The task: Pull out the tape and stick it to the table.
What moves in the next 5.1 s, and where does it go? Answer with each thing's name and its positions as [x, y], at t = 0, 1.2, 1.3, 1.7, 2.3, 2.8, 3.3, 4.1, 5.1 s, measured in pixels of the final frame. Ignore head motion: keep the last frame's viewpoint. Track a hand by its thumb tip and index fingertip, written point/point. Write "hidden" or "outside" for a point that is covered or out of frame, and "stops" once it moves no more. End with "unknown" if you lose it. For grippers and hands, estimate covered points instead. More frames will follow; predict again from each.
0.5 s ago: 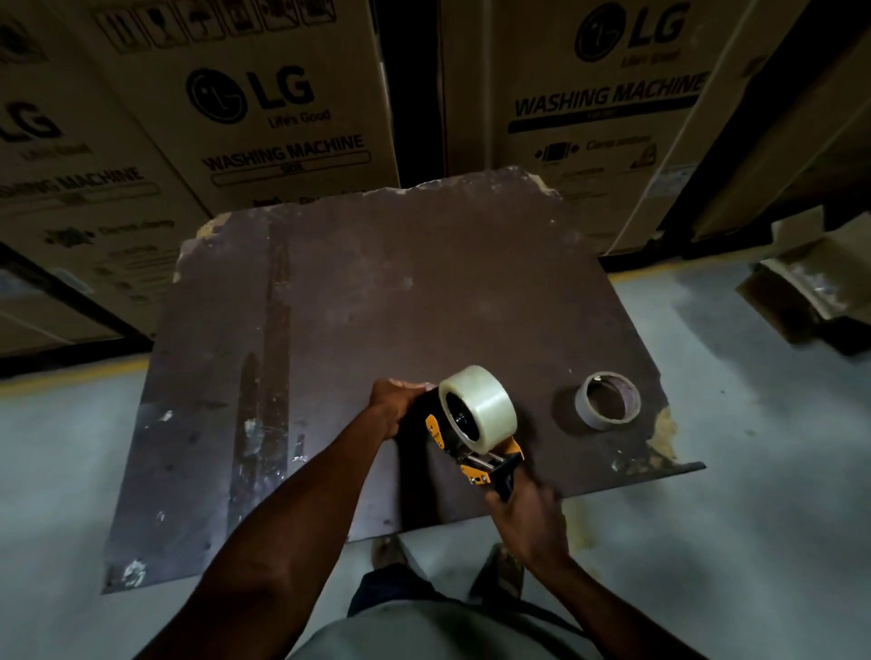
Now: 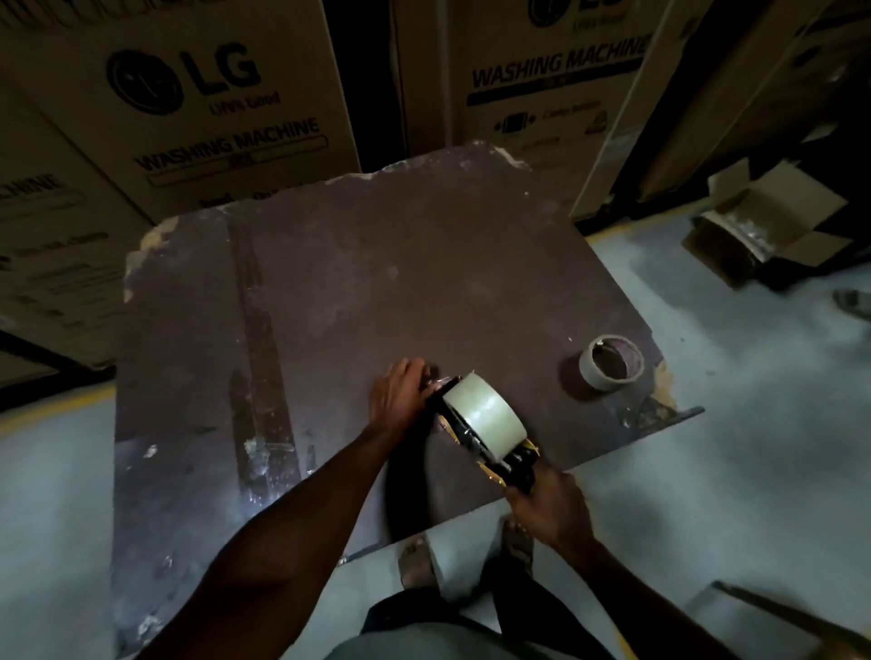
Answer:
orange and black tape dispenser with tape roll: [486, 430] [503, 451] [514, 463] [516, 464] [548, 498] [577, 531] [581, 538] [582, 536] [564, 512]
strip of clear tape: hidden [462, 400] [464, 409] [455, 397] [471, 417] [483, 432] [481, 434] [491, 442] [482, 435]
left hand: [440, 384]/[423, 384] [461, 469]/[447, 388] [466, 470]/[449, 387] [484, 506]/[478, 425] [493, 516]/[477, 416] [493, 509]/[505, 455] [496, 503]/[517, 455] [510, 489]/[520, 452] [506, 489]/[519, 449]
right hand: [504, 491]/[524, 476] [519, 511]/[528, 496] [526, 520]/[538, 513] [531, 525]/[542, 516] [562, 561]/[570, 549] [596, 601]/[599, 589] [593, 607]/[596, 596] [605, 613]/[603, 599] [579, 575]/[583, 557]

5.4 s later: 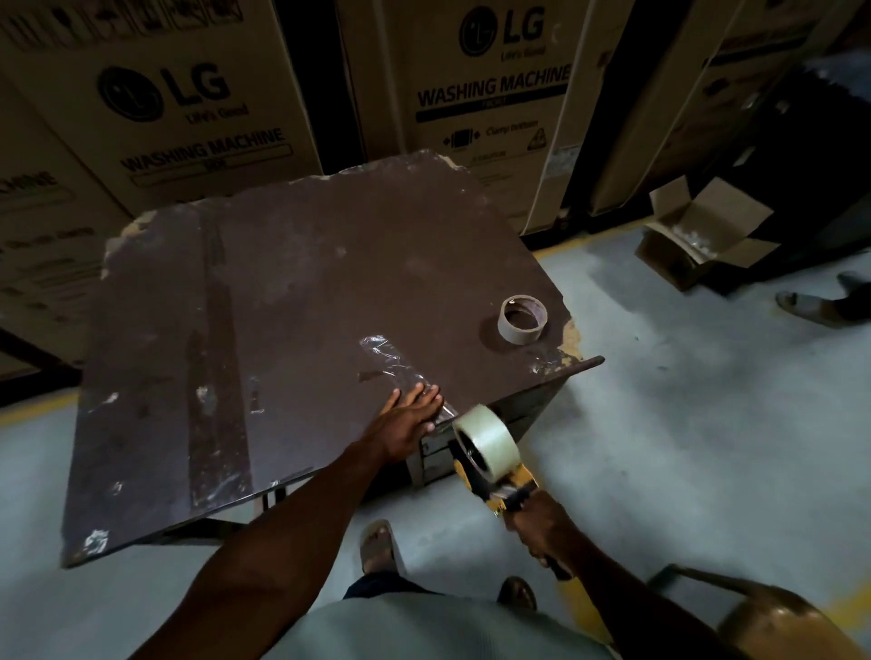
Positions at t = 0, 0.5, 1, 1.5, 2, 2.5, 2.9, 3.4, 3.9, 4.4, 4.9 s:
orange and black tape dispenser with tape roll: [493, 467] [501, 458] [499, 414] [415, 316] [383, 270] [391, 262] [379, 267] [383, 265] [386, 260] [378, 245] [373, 261]
left hand: [429, 422]/[440, 394] [428, 419]/[440, 392] [433, 417]/[438, 397] [343, 351]/[346, 333] [316, 277]/[322, 274] [315, 259]/[320, 255] [318, 261]/[312, 252] [320, 261]/[320, 261] [326, 255]/[322, 263] [315, 244]/[324, 246] [300, 271]/[307, 277]
right hand: [506, 523]/[512, 525] [508, 522]/[509, 520] [494, 481]/[506, 481] [400, 365]/[415, 371] [371, 310]/[390, 316] [406, 302]/[418, 302] [391, 311]/[402, 308] [392, 310]/[403, 309] [395, 305]/[406, 303] [383, 280]/[396, 282] [374, 293]/[384, 290]

